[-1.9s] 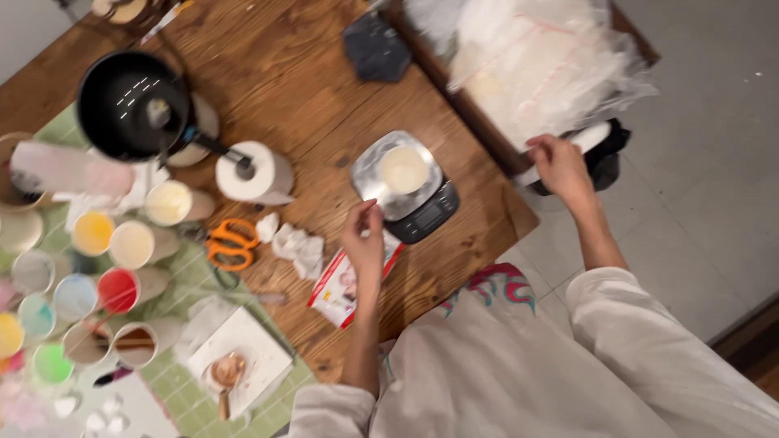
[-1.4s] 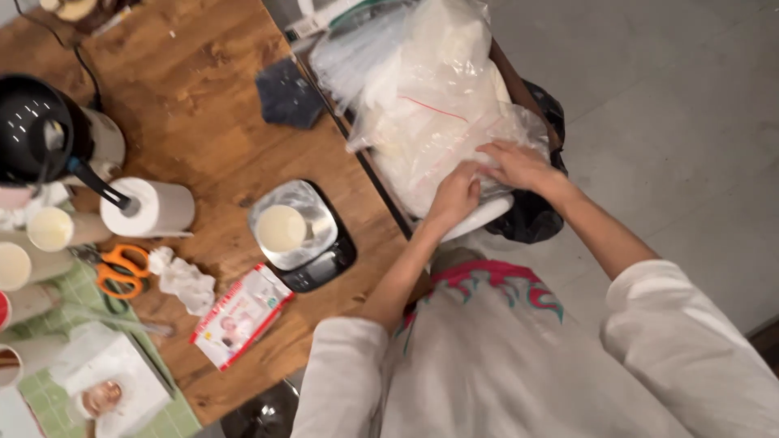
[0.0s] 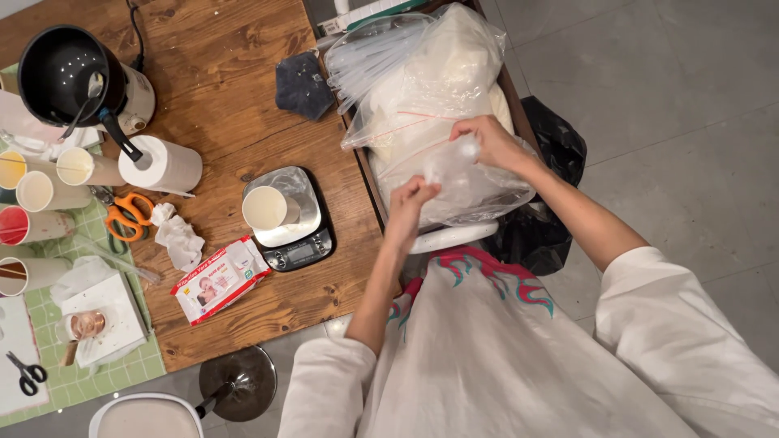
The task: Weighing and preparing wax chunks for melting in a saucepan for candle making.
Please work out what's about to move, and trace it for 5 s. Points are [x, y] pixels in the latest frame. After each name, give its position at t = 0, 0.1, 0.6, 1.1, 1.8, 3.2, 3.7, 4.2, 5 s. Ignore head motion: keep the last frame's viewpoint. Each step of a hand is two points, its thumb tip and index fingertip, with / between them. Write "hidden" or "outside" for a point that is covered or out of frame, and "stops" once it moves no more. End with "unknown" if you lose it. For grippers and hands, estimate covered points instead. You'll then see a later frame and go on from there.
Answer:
white paper cup: [269, 208] [269, 208] [269, 208] [269, 208] [269, 208] [269, 208] [258, 188] [406, 157] hidden
translucent plastic bag of wax: [463, 185] [464, 182] [457, 190] [474, 171] [467, 177] [449, 167] [447, 174] [489, 187] [485, 190]
left hand: [435, 186]/[430, 197] [435, 193]/[430, 204] [441, 210]/[441, 222] [414, 202]/[416, 208] [402, 191]/[398, 189] [334, 143]/[328, 113] [291, 199]/[225, 185] [420, 192]/[377, 126] [460, 179]/[458, 159]
right hand: [468, 145]/[454, 141] [469, 142]/[456, 134] [478, 194]/[452, 170] [522, 134]/[508, 130] [545, 177]/[546, 151] [473, 180]/[469, 171] [488, 172]/[514, 133] [504, 174]/[514, 168] [526, 154]/[529, 169]

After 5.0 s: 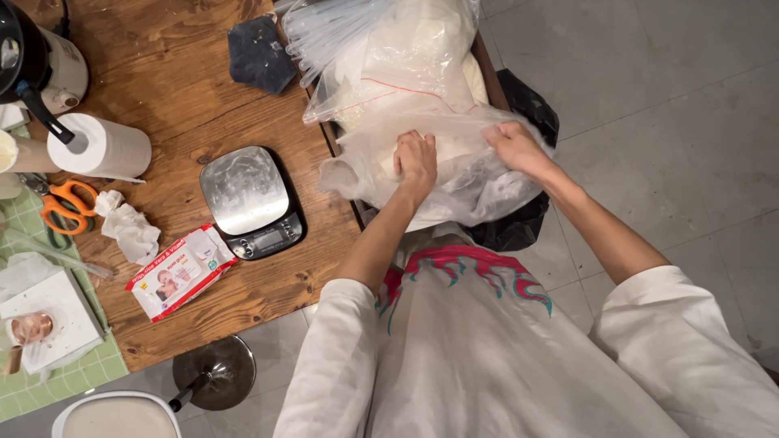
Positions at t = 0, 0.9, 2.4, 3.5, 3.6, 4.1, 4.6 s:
translucent plastic bag of wax: [444, 173] [427, 192] [431, 175] [432, 180] stops
left hand: [422, 163]/[419, 142] [429, 157]/[428, 156] [427, 152]/[430, 140] [413, 174]/[409, 169] [411, 176]/[407, 171] [444, 154]/[413, 126] [419, 180]/[416, 145]
right hand: [484, 133]/[489, 148] [432, 150]/[453, 161] [470, 139]/[482, 148] [473, 132]/[478, 128] [475, 133]/[480, 133] [469, 142]/[473, 139] [475, 148]/[482, 149]

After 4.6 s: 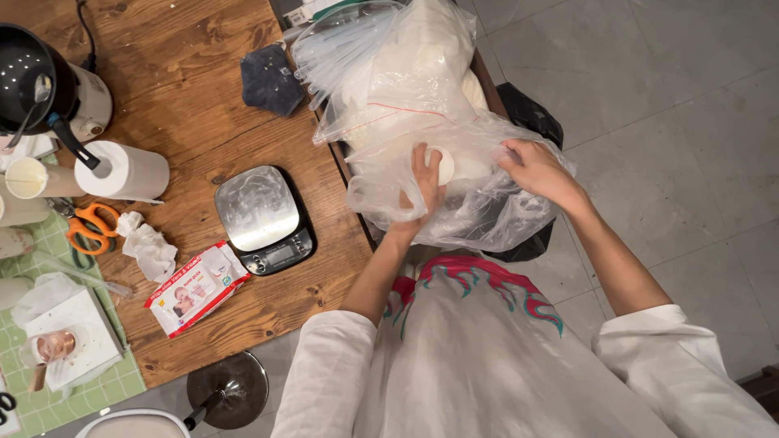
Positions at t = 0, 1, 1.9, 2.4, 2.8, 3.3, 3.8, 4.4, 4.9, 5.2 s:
white paper cup: [441, 167] hidden [438, 163] [451, 170] [330, 154] [245, 209] [246, 202] [223, 210] [236, 197] [244, 199]
translucent plastic bag of wax: [456, 192] [445, 208] [454, 193] [473, 185] [445, 176] [447, 169] [412, 183] stops
left hand: [440, 190]/[437, 156] [442, 175]/[444, 172] [457, 174]/[427, 165] [461, 183]/[438, 152] [358, 183]/[288, 118] [261, 220]/[212, 186] [262, 219]/[206, 183] [235, 231]/[182, 193] [246, 217]/[197, 177] [253, 219]/[208, 180]
right hand: [497, 156]/[502, 157] [468, 171]/[461, 180] [477, 157]/[484, 135] [560, 213]/[574, 169] [443, 208]/[428, 180] [450, 197]/[445, 190] [303, 238]/[319, 226] [311, 242]/[329, 232] [322, 235]/[331, 225] [322, 235]/[329, 227]

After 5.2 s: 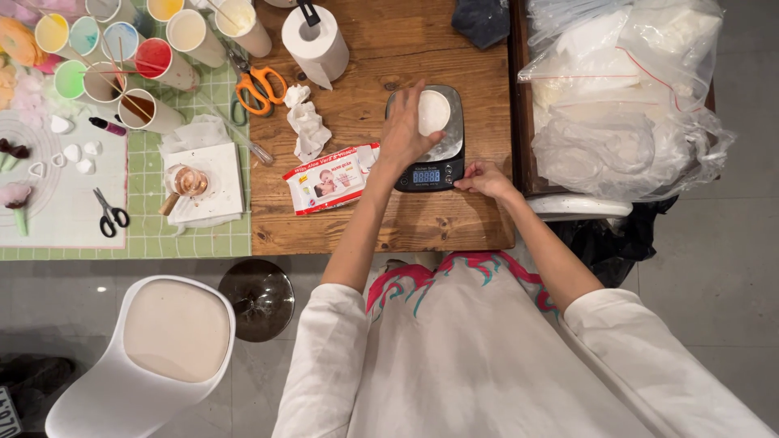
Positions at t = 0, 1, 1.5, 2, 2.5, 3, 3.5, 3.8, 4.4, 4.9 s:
white paper cup: [432, 113] [427, 115] [427, 115] [425, 114] [398, 101] [339, 118] [340, 113] [345, 111] [357, 109] [360, 110]
left hand: [439, 134]/[423, 77] [400, 129]/[385, 105] [404, 125]/[389, 99] [422, 137]/[397, 85] [415, 120]/[381, 65] [357, 129]/[311, 93] [359, 124]/[311, 86] [364, 122]/[316, 85] [375, 120]/[329, 79] [378, 122]/[332, 81]
right hand: [456, 183]/[465, 177] [459, 182]/[469, 174] [459, 182]/[468, 175] [457, 182]/[467, 176] [455, 184]/[466, 177] [452, 182]/[469, 181] [452, 181]/[469, 179] [451, 182]/[469, 180] [447, 198]/[470, 182] [447, 197]/[469, 184]

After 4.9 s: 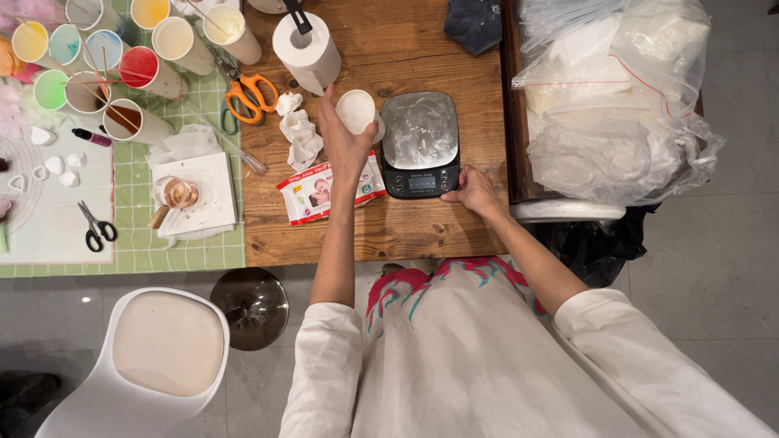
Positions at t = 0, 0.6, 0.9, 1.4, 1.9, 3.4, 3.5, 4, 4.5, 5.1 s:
white paper cup: [358, 113] [362, 117] [421, 115] [423, 119] [423, 119] [422, 124] [421, 125] [497, 89] [496, 113] [448, 116]
left hand: [375, 125]/[330, 84] [381, 128]/[335, 86] [431, 135]/[404, 80] [440, 130]/[406, 80] [426, 105]/[393, 75] [318, 131]/[302, 122] [325, 135]/[312, 124] [402, 135]/[405, 122] [427, 147]/[429, 140] [399, 137]/[404, 133]
right hand: [443, 200]/[465, 186] [444, 192]/[466, 185] [446, 195]/[465, 186] [445, 197]/[464, 186] [445, 193]/[462, 185] [410, 155]/[434, 99] [410, 149]/[428, 107] [478, 110]/[508, 73] [478, 136]/[504, 98] [437, 138]/[457, 103]

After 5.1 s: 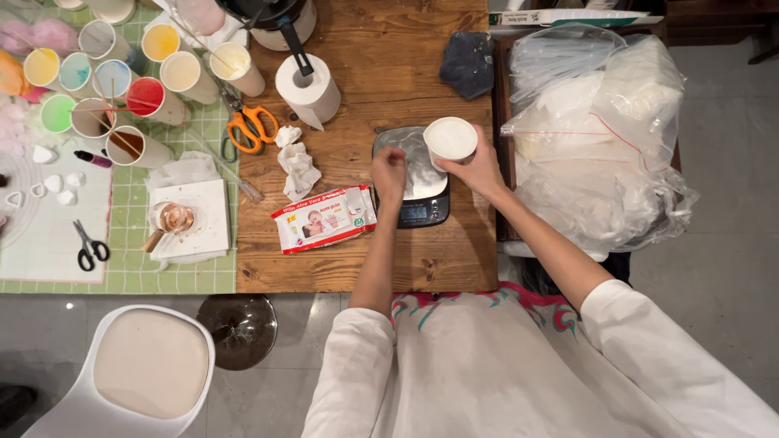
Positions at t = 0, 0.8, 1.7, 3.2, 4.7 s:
white paper cup: [449, 142] [430, 146] stops
black saucepan: [262, 8] [262, 8] [262, 8] outside [177, 108]
small copper measuring cup with wooden handle: [175, 218] [175, 218] [175, 218] [154, 235] [113, 208]
left hand: [397, 157]/[402, 153] [400, 139]/[406, 129] [356, 171]/[351, 160] [198, 256]/[188, 251] [189, 216]/[173, 207]
right hand: [436, 161]/[457, 128] [414, 181]/[411, 169] [428, 176]/[433, 172] [312, 42]/[326, 53] [324, 195]/[330, 205]

